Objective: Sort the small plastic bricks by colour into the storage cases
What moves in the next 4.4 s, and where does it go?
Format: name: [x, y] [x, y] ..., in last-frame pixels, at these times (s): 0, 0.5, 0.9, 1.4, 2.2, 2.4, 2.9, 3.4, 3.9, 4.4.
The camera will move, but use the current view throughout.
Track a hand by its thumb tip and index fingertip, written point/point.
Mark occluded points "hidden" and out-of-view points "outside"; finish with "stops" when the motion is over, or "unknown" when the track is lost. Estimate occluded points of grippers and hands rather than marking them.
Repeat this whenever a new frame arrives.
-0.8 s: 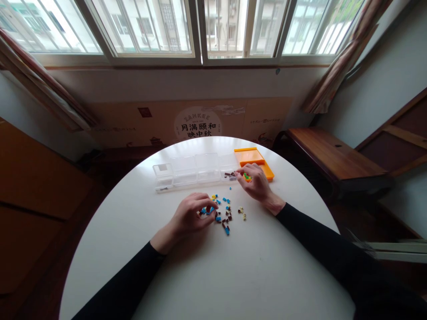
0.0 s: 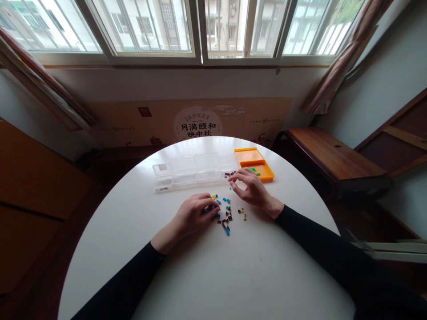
small brown brick: [219, 209] [216, 198] [219, 195] [232, 173] hidden hidden hidden hidden hidden hidden
small brown brick: hidden hidden hidden hidden [217, 208] [216, 206] [216, 197] stops
left hand: [219, 208]/[219, 210] [216, 199]/[215, 202] [213, 196]/[215, 197] [214, 203]/[215, 203] [216, 209]/[218, 210] [216, 207]/[217, 208] [215, 198]/[214, 200] [217, 201]/[217, 201] stops
right hand: [232, 183]/[229, 184] [218, 203]/[219, 201] [220, 195]/[220, 197] [234, 174]/[234, 175] [229, 186]/[228, 189] [228, 188]/[229, 192] [218, 200]/[220, 198] stops

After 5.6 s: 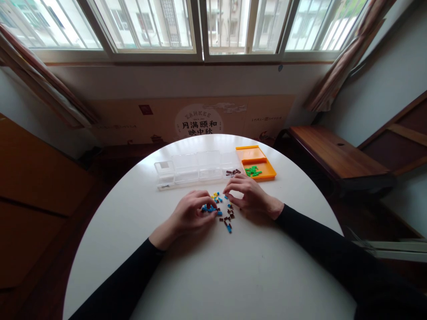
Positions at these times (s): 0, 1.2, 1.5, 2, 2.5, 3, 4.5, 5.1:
small brown brick: [218, 209] [218, 203] [218, 202] [218, 201] [230, 172] hidden hidden hidden
small brown brick: hidden hidden hidden hidden hidden [219, 209] [218, 200] [217, 200]
left hand: [216, 211]/[217, 211] [215, 204]/[215, 205] [217, 205]/[216, 204] [215, 202]/[215, 202] [215, 201]/[216, 200] [217, 211]/[219, 208] [214, 200]/[215, 199] [215, 201]/[216, 198]
right hand: [226, 195]/[225, 197] [221, 207]/[220, 205] [220, 205]/[220, 204] [220, 203]/[220, 202] [231, 173]/[231, 175] [226, 193]/[225, 195] [220, 201]/[221, 201] [219, 202]/[219, 201]

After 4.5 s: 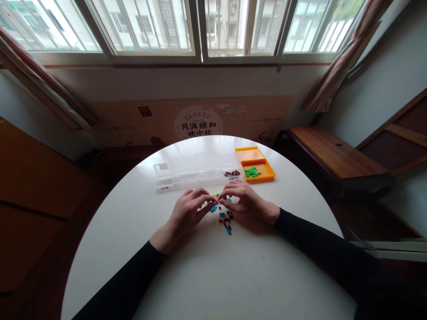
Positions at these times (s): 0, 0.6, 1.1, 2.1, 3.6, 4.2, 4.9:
small brown brick: [218, 202] [217, 202] [222, 189] hidden hidden hidden hidden
small brown brick: hidden hidden [220, 208] [220, 208] [216, 201] [231, 176] hidden
left hand: [214, 202]/[215, 201] [215, 203]/[216, 199] [215, 204]/[215, 201] [218, 208]/[221, 208] [214, 200]/[213, 201] [209, 211]/[210, 207] [205, 212]/[208, 209]
right hand: [220, 202]/[220, 203] [218, 204]/[219, 202] [223, 190]/[223, 191] [231, 180]/[230, 183] [216, 204]/[217, 203] [233, 178]/[233, 179] [235, 176]/[235, 178]

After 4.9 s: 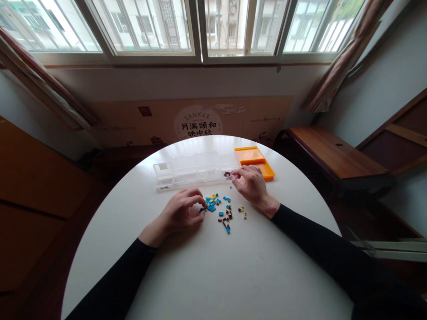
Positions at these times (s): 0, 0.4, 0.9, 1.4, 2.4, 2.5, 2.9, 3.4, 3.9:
small brown brick: [202, 210] [201, 210] [201, 209] [205, 193] [231, 173] hidden hidden hidden hidden
small brown brick: hidden hidden hidden hidden hidden hidden hidden [206, 207] [209, 195]
left hand: [201, 211]/[205, 208] [199, 214]/[199, 211] [196, 207]/[198, 209] [205, 192]/[205, 197] [199, 202]/[202, 203] [200, 205]/[201, 205] [201, 206]/[203, 208] [204, 205]/[205, 207] [207, 198]/[208, 198]
right hand: [233, 176]/[233, 177] [233, 178]/[232, 180] [233, 178]/[232, 181] [215, 200]/[216, 197] [232, 174]/[232, 174] [233, 173]/[233, 173] [232, 176]/[231, 176] [234, 174]/[233, 177] [218, 194]/[218, 194]

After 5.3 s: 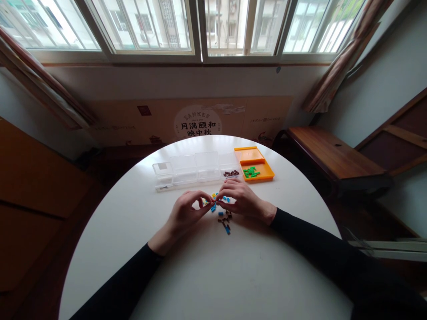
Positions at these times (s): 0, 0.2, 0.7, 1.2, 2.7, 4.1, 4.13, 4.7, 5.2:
small brown brick: [215, 202] [215, 202] [220, 187] hidden hidden hidden hidden hidden hidden
small brown brick: [220, 220] [220, 220] [220, 220] [220, 220] [220, 220] [219, 221] [219, 221] [215, 200] [216, 200]
left hand: [213, 203]/[211, 203] [214, 203]/[211, 204] [211, 200]/[210, 200] [214, 206]/[217, 203] [215, 203]/[214, 202] [218, 221]/[220, 218] [218, 221]/[220, 218] [213, 202]/[213, 202] [213, 201]/[211, 201]
right hand: [216, 203]/[218, 203] [217, 203]/[217, 203] [223, 187]/[223, 189] [236, 172]/[235, 172] [217, 204]/[217, 203] [232, 176]/[232, 179] [232, 176]/[232, 179] [224, 189]/[224, 191] [218, 201]/[218, 201]

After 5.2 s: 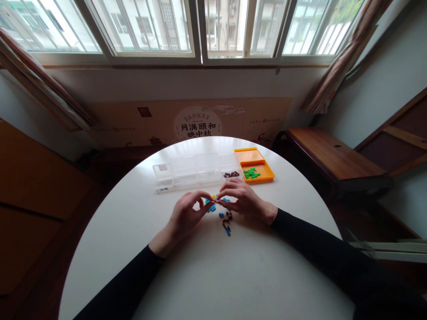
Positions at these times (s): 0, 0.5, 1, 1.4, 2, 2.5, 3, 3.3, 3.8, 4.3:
small brown brick: [216, 201] [219, 189] hidden hidden hidden hidden hidden hidden hidden hidden
small brown brick: hidden [224, 220] [224, 220] [224, 220] [223, 219] [215, 200] [217, 200] stops
left hand: [213, 202]/[212, 202] [214, 203]/[212, 201] [219, 214]/[218, 213] [221, 222]/[225, 219] [222, 219]/[225, 220] [214, 201]/[215, 202] stops
right hand: [218, 202]/[219, 201] [222, 191]/[222, 192] [233, 174]/[233, 175] [232, 174]/[234, 177] [234, 175]/[234, 180] [223, 197]/[221, 196] [220, 202]/[218, 201] stops

